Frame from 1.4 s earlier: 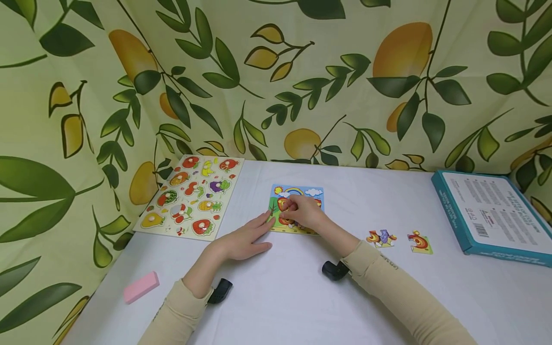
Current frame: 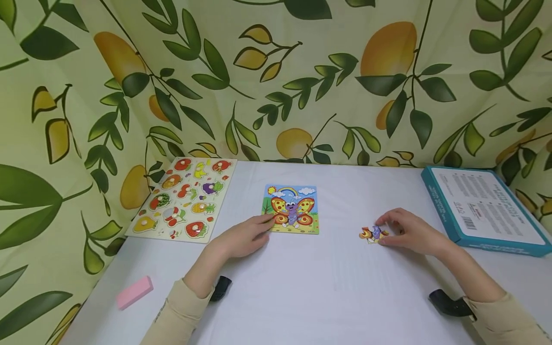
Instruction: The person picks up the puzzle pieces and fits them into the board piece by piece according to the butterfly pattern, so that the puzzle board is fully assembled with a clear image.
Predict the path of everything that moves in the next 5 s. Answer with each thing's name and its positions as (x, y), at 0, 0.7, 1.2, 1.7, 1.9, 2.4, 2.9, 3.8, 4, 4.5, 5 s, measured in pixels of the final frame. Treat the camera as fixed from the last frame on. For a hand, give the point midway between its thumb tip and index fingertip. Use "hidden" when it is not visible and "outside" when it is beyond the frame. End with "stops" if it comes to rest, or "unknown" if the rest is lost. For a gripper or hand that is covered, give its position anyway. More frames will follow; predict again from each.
puzzle piece with purple butterfly body: (373, 234) (300, 221) (288, 218) (287, 219) (287, 219) (287, 220) (286, 220) (290, 222) stops
puzzle piece with orange wing and green grass: (411, 237) (411, 237) (411, 237) (411, 237) (411, 237) (411, 237) (411, 237) (411, 237) (411, 237) (410, 234) (383, 228)
right hand: (381, 235) (313, 219) (297, 215) (296, 217) (297, 217) (296, 217) (295, 217) (296, 223) (304, 222) (408, 234) (390, 227)

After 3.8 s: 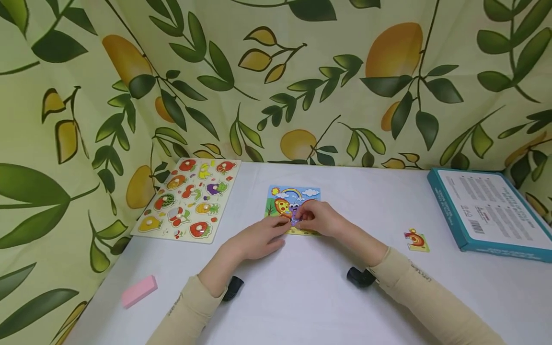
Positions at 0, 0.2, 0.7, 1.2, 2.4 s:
puzzle piece with orange wing and green grass: (417, 241) (417, 241) (415, 237) (387, 231) (310, 223)
right hand: (300, 225) (308, 224) (413, 238) (395, 229) (318, 220)

